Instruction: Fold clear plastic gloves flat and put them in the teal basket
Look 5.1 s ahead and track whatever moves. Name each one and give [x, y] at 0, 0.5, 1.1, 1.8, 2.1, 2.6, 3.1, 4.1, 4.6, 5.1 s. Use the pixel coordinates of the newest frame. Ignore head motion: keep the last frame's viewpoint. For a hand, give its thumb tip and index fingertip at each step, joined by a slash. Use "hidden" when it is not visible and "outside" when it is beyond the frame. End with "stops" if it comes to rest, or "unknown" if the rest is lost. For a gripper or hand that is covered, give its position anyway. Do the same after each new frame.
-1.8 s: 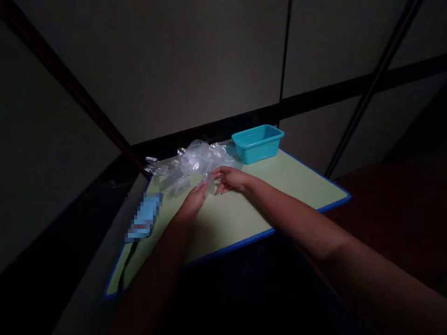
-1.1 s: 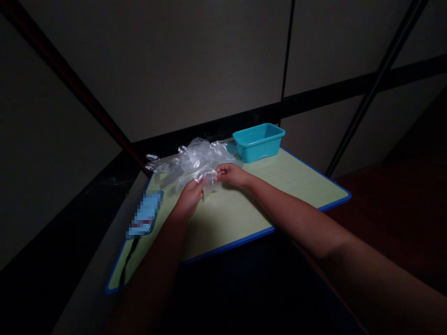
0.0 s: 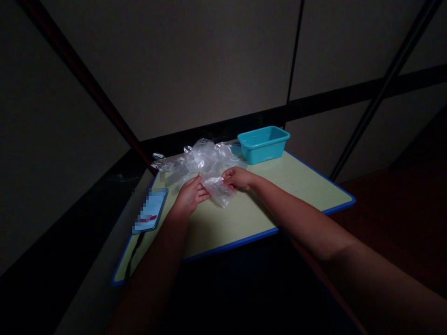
clear plastic glove: [217, 190] [224, 197] [222, 187] [221, 191] [221, 190] [220, 189] [217, 189] [218, 184] stops
left hand: [204, 173]/[207, 177] [216, 184]/[214, 188] [213, 185]/[210, 185] [214, 187]/[209, 187] [215, 186]/[212, 187] [211, 177]/[213, 180] [218, 186]/[215, 184] [211, 183]/[210, 176] [210, 181]/[210, 174] [210, 180]/[210, 180]
right hand: [218, 185]/[222, 181] [223, 193]/[223, 190] [221, 180]/[228, 178] [224, 188]/[228, 182] [222, 186]/[228, 181] [221, 184]/[226, 178] [220, 185]/[223, 178] [222, 177]/[223, 171] stops

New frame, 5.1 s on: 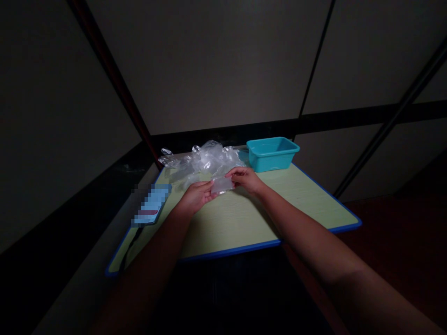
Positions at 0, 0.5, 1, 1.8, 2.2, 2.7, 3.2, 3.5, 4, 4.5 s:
clear plastic glove: [222, 185] [220, 185] [222, 189] [224, 186] [223, 187] [225, 189] [225, 188] [226, 189] [229, 202] [228, 201]
left hand: [215, 182]/[215, 182] [217, 183]/[214, 183] [215, 181]/[216, 184] [217, 189]/[221, 186] [219, 192]/[221, 189] [219, 190]/[219, 188] [218, 185]/[219, 187] [219, 189]/[220, 189] [223, 199]/[222, 198] [220, 198]/[217, 197]
right hand: [229, 179]/[226, 177] [229, 181]/[225, 176] [224, 186]/[228, 186] [225, 181]/[229, 182] [224, 183]/[228, 183] [224, 185]/[229, 184] [224, 183]/[229, 182] [223, 180]/[229, 183] [224, 190]/[230, 190] [225, 187]/[230, 189]

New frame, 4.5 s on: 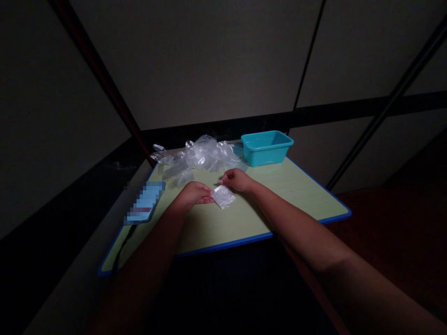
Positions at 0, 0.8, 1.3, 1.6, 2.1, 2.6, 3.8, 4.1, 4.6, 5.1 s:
left hand: [215, 193]/[211, 192] [214, 194]/[212, 193] [210, 191]/[211, 193] [210, 194]/[212, 191] [214, 217]/[219, 203] [215, 217]/[220, 206] [218, 216]/[222, 208] [218, 215]/[222, 209] [218, 214]/[223, 206] [219, 215]/[222, 203]
right hand: [219, 183]/[225, 184] [226, 202]/[220, 199] [225, 203]/[221, 199] [225, 203]/[220, 199] [223, 203]/[219, 198] [218, 194]/[213, 186] [218, 204]/[210, 193] [218, 205]/[211, 193] [220, 200]/[216, 189] [220, 202]/[217, 188]

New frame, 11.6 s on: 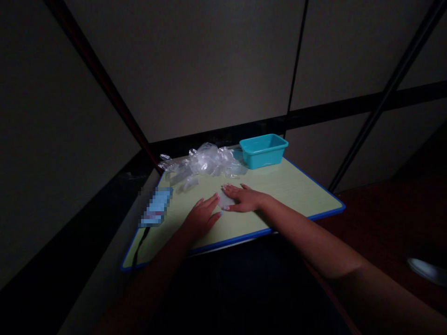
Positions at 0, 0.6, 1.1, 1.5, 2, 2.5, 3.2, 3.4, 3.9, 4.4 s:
left hand: [219, 214]/[221, 200] [221, 214]/[223, 202] [222, 214]/[225, 202] [220, 212]/[222, 199] [216, 208]/[222, 199] [215, 208]/[222, 201] [217, 212]/[220, 200] [222, 209]/[225, 195] [229, 198]/[232, 188] [228, 198]/[230, 187]
right hand: [225, 210]/[221, 189] [223, 210]/[220, 191] [225, 220]/[222, 199] [227, 222]/[222, 203] [228, 226]/[220, 207] [229, 225]/[220, 204] [227, 224]/[224, 206] stops

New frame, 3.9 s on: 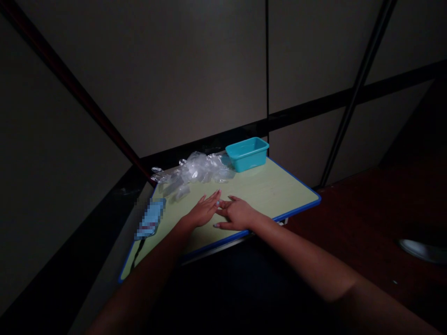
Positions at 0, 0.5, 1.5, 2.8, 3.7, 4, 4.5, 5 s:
clear plastic glove: [217, 203] [218, 203] [217, 202] [214, 207] [211, 206] [210, 206] [202, 195] [204, 191]
left hand: [218, 203]/[221, 192] [218, 203]/[220, 192] [214, 215]/[220, 203] [203, 199]/[207, 200] [207, 198]/[207, 191] [207, 199]/[211, 199] [196, 194]/[198, 191] [195, 193]/[199, 190]
right hand: [218, 228]/[214, 211] [218, 227]/[214, 211] [226, 193]/[225, 195] [217, 204]/[221, 201] [212, 198]/[215, 197] [208, 198]/[213, 195] [205, 191]/[211, 190] [209, 186]/[214, 188]

